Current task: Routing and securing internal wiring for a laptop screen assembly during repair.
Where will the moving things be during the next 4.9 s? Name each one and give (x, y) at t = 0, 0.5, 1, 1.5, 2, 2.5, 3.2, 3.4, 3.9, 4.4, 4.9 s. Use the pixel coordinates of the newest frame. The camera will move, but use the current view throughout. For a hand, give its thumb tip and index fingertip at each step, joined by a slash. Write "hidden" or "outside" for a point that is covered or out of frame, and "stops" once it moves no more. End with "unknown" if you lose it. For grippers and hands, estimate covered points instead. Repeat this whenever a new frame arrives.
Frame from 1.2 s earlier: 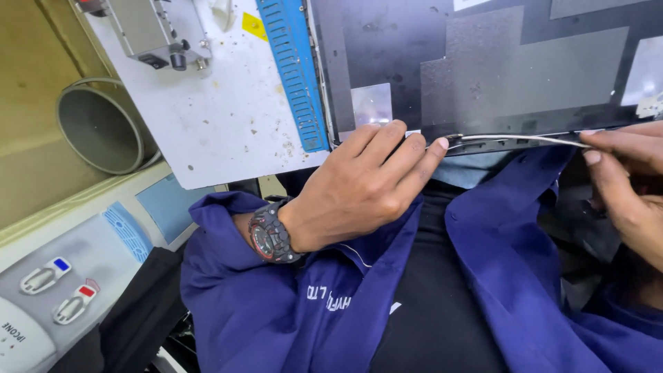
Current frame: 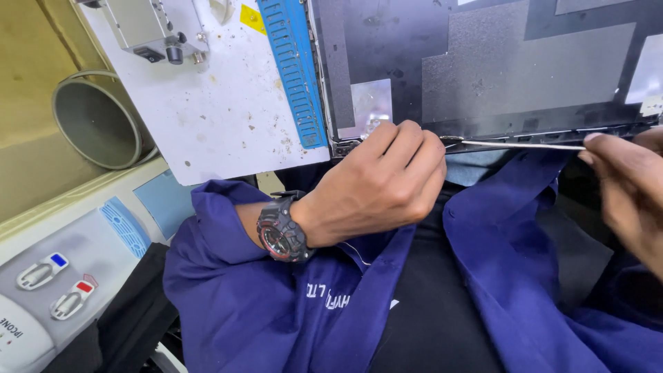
white-grey display cable with connector: (528, 146) (526, 136) (532, 133) (549, 131) (533, 135) (527, 135) (577, 136) (572, 135) (576, 141) (597, 153) (599, 131)
left hand: (431, 148)/(415, 165) (445, 153)/(449, 141) (455, 170)/(460, 136) (488, 171)/(482, 135) (495, 164)/(503, 132) (484, 154)/(486, 134) (508, 151)/(503, 130) (500, 155)/(516, 127) (536, 190)/(509, 150) (528, 154)/(517, 166) (544, 149)/(557, 133)
right hand: (590, 156)/(591, 142) (585, 138)/(587, 119) (613, 149)/(584, 119) (595, 135)/(587, 117) (547, 122)/(566, 123) (537, 121)/(557, 122) (578, 181)/(584, 168) (587, 169)/(582, 147) (604, 173)/(569, 165) (643, 175)/(632, 152) (639, 140)/(623, 129)

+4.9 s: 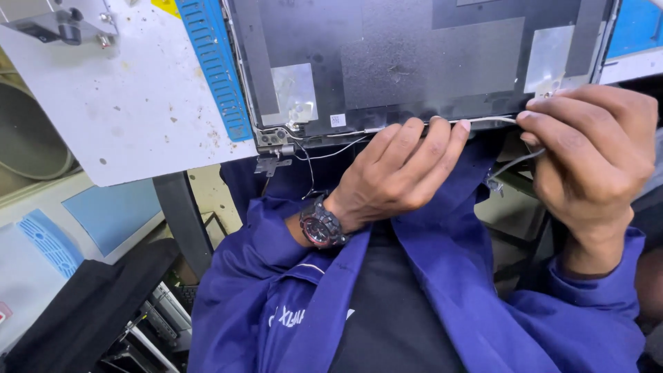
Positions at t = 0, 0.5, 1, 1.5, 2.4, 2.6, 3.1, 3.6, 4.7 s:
white-grey display cable with connector: (499, 119) (490, 118) (492, 120) (501, 118) (528, 119) (532, 116) (529, 115) (529, 119) (521, 123)
left hand: (454, 137)/(464, 121) (451, 135)/(479, 120) (456, 134)/(478, 121) (447, 131)/(487, 117) (472, 127)/(499, 120) (475, 126)/(512, 116) (485, 127)/(510, 117) (478, 125)/(505, 112) (472, 134)/(509, 116)
right hand: (531, 127)/(521, 119) (523, 127)/(501, 111) (531, 131)/(507, 113) (521, 106)/(519, 120) (576, 133)/(585, 130) (584, 120)/(591, 113) (589, 96)/(603, 89) (618, 127)/(619, 123) (604, 159)/(601, 149)

